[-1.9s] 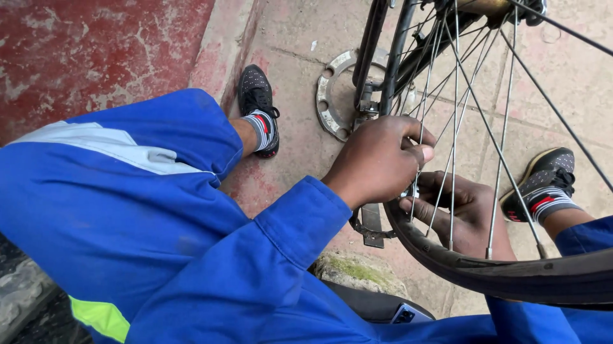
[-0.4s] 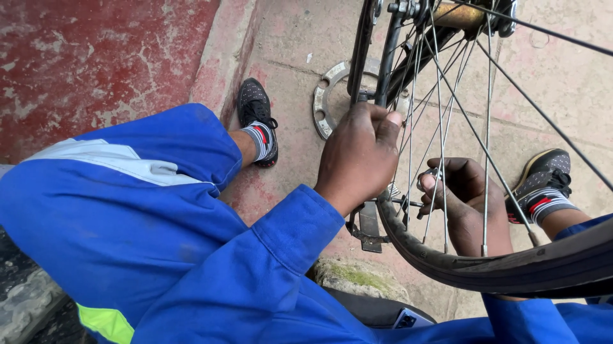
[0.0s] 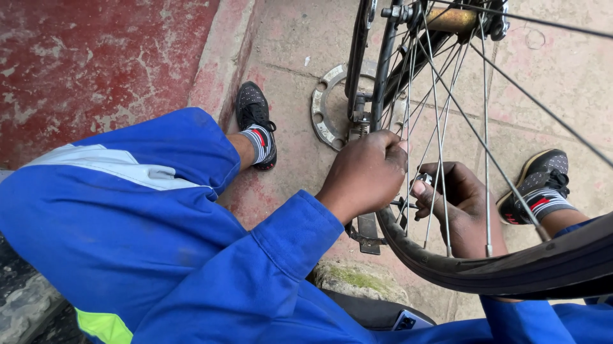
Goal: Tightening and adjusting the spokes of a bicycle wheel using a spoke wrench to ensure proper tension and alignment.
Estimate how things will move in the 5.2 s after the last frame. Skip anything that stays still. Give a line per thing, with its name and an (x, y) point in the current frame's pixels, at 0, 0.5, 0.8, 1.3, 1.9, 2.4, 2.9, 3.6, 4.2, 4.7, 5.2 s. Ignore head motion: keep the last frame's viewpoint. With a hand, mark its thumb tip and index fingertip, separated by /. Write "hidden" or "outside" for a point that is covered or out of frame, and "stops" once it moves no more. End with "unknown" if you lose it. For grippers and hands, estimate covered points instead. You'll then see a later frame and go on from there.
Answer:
left hand: (396, 152)/(398, 168) (441, 107)/(441, 152) (423, 98)/(422, 144) (415, 95)/(417, 141) (410, 98)/(412, 143) (409, 102)/(410, 141) (393, 126)/(393, 128) (413, 123)/(415, 138) (424, 106)/(428, 117) (405, 124)/(388, 119) (419, 108)/(429, 119)
right hand: (417, 191)/(420, 173) (424, 187)/(428, 177) (428, 185)/(431, 171) (427, 184)/(431, 170) (428, 180)/(429, 172) stops

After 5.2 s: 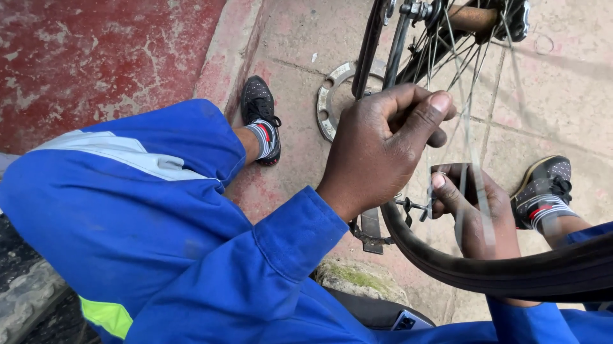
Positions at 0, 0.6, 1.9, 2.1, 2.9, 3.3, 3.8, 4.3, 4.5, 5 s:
round silver spoke wrench: (439, 178) (439, 178) (441, 176) (441, 176) (443, 177) (442, 177) (440, 177) (440, 181) (439, 187) (425, 187)
left hand: (441, 108)/(449, 120) (429, 108)/(425, 118) (433, 114)/(416, 129) (415, 122)/(408, 132) (402, 126)/(402, 124) (436, 132)/(424, 141) (427, 134)/(420, 143) (411, 135)/(406, 146) stops
right hand: (440, 180)/(433, 178) (439, 182)/(436, 178) (441, 178)/(440, 175) (442, 177)/(437, 173) (442, 179)/(441, 174) (442, 179)/(442, 178) (443, 180)/(442, 176) (441, 179)/(439, 175) (442, 180)/(440, 173) (424, 196)/(424, 181)

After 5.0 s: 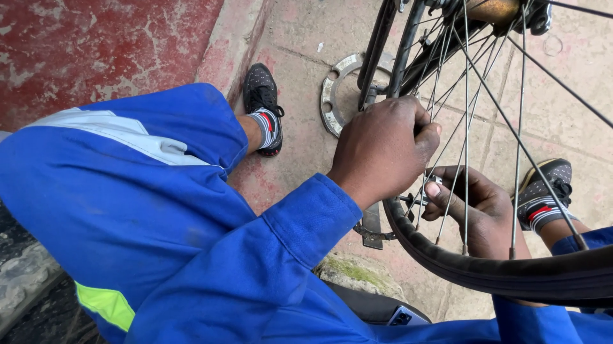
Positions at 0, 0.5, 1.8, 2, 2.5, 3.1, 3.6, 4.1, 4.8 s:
round silver spoke wrench: (433, 183) (420, 200) (417, 213) (415, 213) (413, 217) (414, 211) (422, 202) (413, 210) hidden
left hand: (426, 129)/(421, 139) (430, 127)/(420, 135) (429, 164)/(423, 149) (430, 163)/(426, 150) (431, 163)/(426, 161) (434, 163)/(429, 161) (436, 164)/(409, 119) (453, 161)/(413, 127) (458, 159)/(413, 129)
right hand: (432, 192)/(432, 177) (427, 205)/(424, 185) (428, 208)/(424, 191) (423, 211)/(423, 195) (412, 211)/(416, 199) (420, 212)/(415, 192) (433, 197)/(429, 182) (427, 197)/(430, 182) (413, 205)/(419, 193)

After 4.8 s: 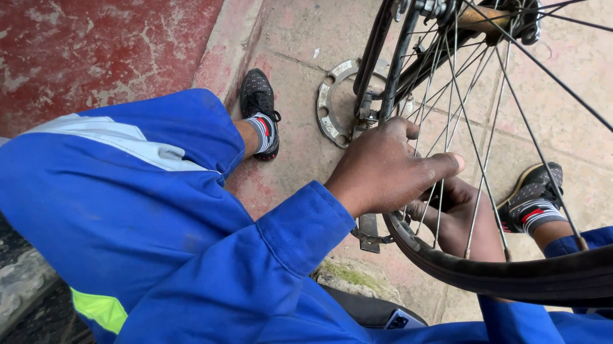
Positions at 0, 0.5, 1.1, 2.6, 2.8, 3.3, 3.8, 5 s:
left hand: (451, 162)/(408, 133) (456, 163)/(413, 131) (447, 164)/(409, 129) (443, 167)/(408, 128) (440, 168)/(406, 125) (439, 167)/(405, 127) (441, 168)/(407, 129) (418, 162)/(398, 120)
right hand: (409, 207)/(414, 195) (412, 207)/(411, 197) (413, 199)/(418, 185) (417, 195)/(428, 177) (421, 190)/(424, 176) (421, 187)/(426, 175) (419, 184)/(427, 175) (435, 206)/(427, 194)

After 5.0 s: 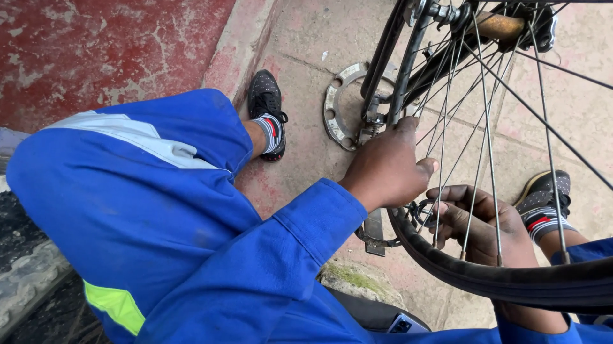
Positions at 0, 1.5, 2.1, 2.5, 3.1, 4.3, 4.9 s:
round silver spoke wrench: (429, 209) (440, 204) (421, 207) (420, 206) stops
right hand: (443, 207)/(435, 195) (449, 204)/(441, 191) (425, 207)/(416, 195) (428, 212)/(417, 195) (423, 218)/(423, 198) (410, 219)/(415, 201) (405, 217)/(412, 191)

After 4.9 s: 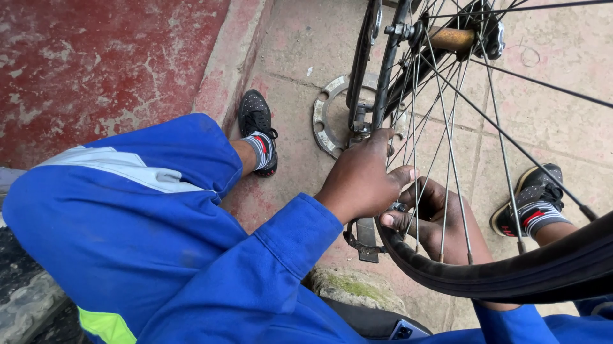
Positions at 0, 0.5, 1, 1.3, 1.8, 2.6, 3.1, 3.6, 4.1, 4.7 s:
black spoked bicycle wheel: (452, 39) (457, 37) (454, 37) (453, 39) (505, 9) (455, 34) stops
round silver spoke wrench: (397, 210) (399, 213) (419, 215) (439, 194) (447, 194) (440, 199) (424, 205) stops
left hand: (406, 173)/(389, 132) (409, 173)/(388, 133) (409, 171)/(387, 133) (410, 173)/(386, 135) (504, 131)/(485, 134) (388, 154)/(391, 156) (390, 153)/(390, 158) (389, 154)/(390, 159) (392, 155)/(392, 160) (394, 158)/(393, 161)
right hand: (387, 221)/(392, 196) (408, 224)/(402, 206) (421, 220)/(430, 209) (441, 201)/(448, 189) (448, 201)/(452, 190) (450, 192)/(456, 182) (411, 191)/(415, 185) (414, 188)/(417, 182) (412, 192)/(415, 187) (409, 193)/(412, 188)

